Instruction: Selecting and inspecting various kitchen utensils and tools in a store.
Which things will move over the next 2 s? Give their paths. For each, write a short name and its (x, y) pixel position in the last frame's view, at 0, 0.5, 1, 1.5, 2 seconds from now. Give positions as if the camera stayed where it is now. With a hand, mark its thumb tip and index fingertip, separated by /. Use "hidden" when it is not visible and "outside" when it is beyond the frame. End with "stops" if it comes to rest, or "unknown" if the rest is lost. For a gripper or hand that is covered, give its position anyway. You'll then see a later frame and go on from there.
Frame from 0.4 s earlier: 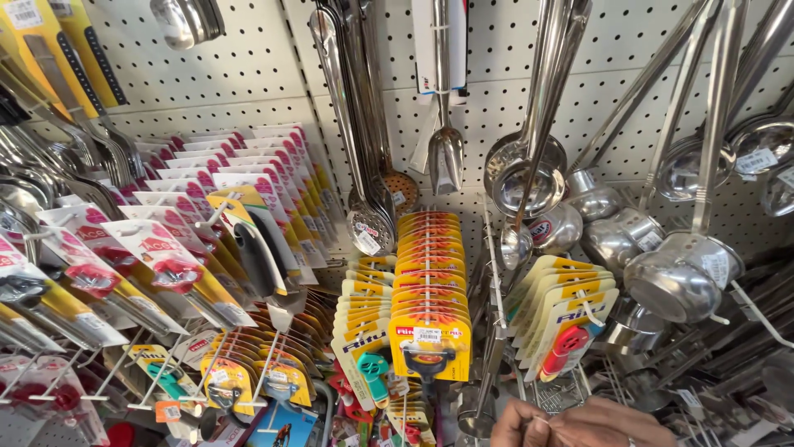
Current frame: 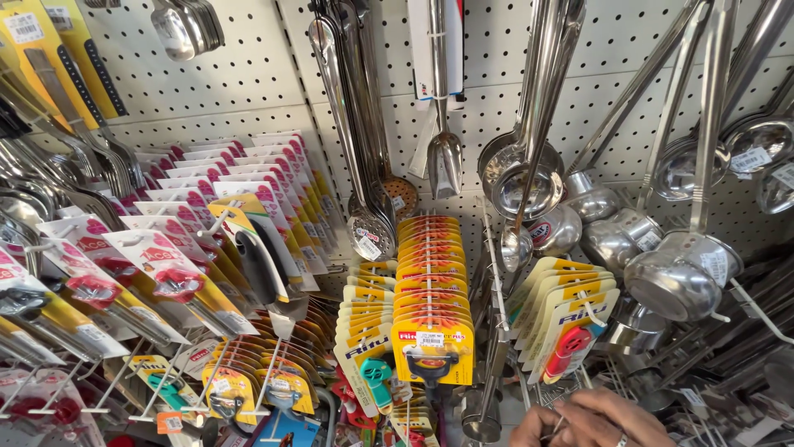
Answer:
thin pale rubber band: (557, 426) (552, 424) (562, 422) (566, 420) (587, 422)
left hand: (561, 418)/(555, 427) (560, 423)/(564, 436) (563, 418)/(564, 433) (572, 426)/(583, 441) outside/(595, 440)
right hand: (572, 432)/(562, 404) (563, 417)/(577, 414) (572, 425)/(586, 422) (574, 422)/(593, 419) (601, 403)/(613, 395)

